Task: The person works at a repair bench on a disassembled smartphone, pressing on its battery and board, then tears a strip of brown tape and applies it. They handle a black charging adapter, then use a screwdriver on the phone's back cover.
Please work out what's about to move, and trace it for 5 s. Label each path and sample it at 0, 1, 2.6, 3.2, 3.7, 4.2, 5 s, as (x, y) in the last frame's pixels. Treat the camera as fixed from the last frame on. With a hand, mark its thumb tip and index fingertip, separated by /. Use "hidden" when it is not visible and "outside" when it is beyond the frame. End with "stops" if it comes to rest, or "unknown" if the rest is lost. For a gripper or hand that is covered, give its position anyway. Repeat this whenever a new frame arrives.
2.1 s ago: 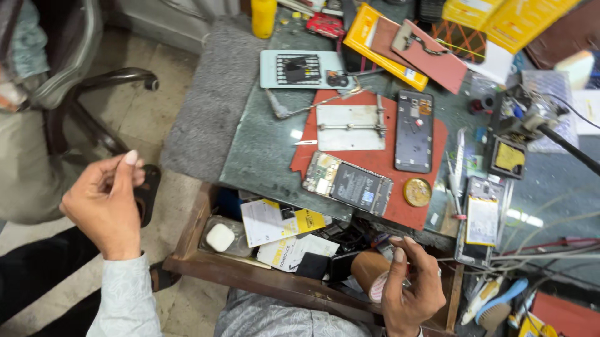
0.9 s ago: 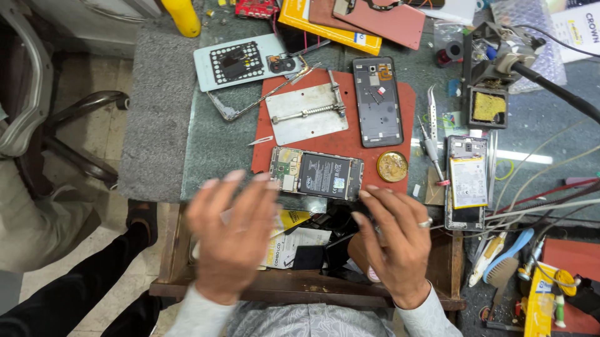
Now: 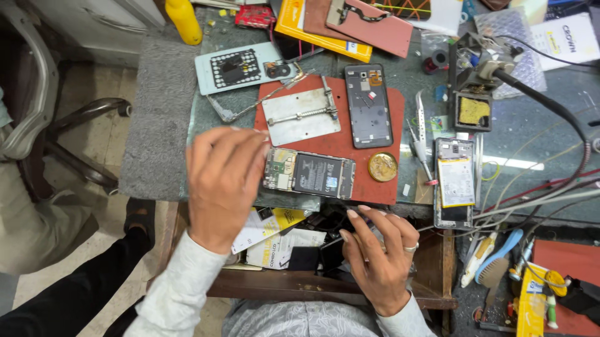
left hand: (267, 152)/(264, 137) (274, 80)/(278, 67) unknown
right hand: (345, 231)/(353, 213) (366, 223)/(373, 218) (363, 218)/(366, 210) (362, 217)/(367, 212) (364, 219)/(368, 214) (373, 219)/(378, 213) (361, 219)/(372, 202)

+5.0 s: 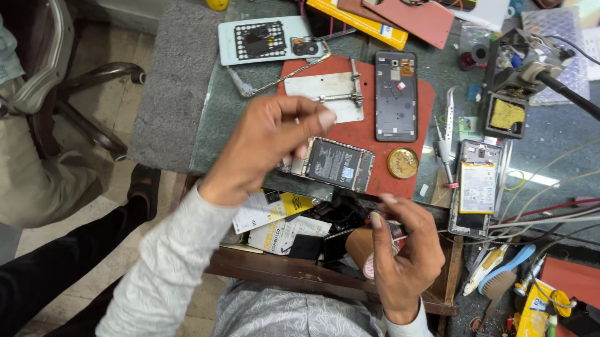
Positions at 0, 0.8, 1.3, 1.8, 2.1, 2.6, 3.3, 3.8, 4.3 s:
gray precision screwdriver with red cap: (444, 154) (444, 154) (444, 154) (444, 154) (444, 154) (444, 154) (442, 152) (473, 148) (441, 147)
left hand: (328, 121)/(328, 128) (279, 191)/(280, 173) (281, 191)/(284, 177) (283, 192)/(293, 174) (287, 190)/(296, 174) (293, 183)/(292, 182) (299, 187)/(294, 183) (299, 183)/(295, 181) (312, 203)/(294, 184)
right hand: (374, 215)/(389, 199) (315, 162)/(319, 142) (309, 158)/(313, 139) (307, 157)/(310, 138) (308, 154)/(307, 134) (364, 144)/(367, 130) (445, 173)/(456, 169) (475, 160)/(483, 163) (453, 139)/(465, 140)

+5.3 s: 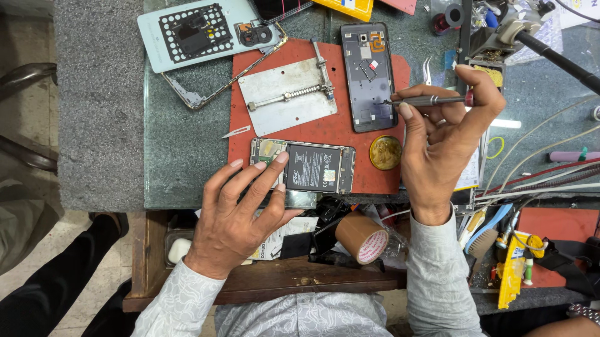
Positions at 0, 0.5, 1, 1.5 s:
gray precision screwdriver with red cap: (427, 100) (395, 132) (337, 134) (332, 135)
right hand: (407, 106)/(459, 82) (366, 130)/(434, 107) (309, 137)/(360, 106) (305, 138)/(351, 108)

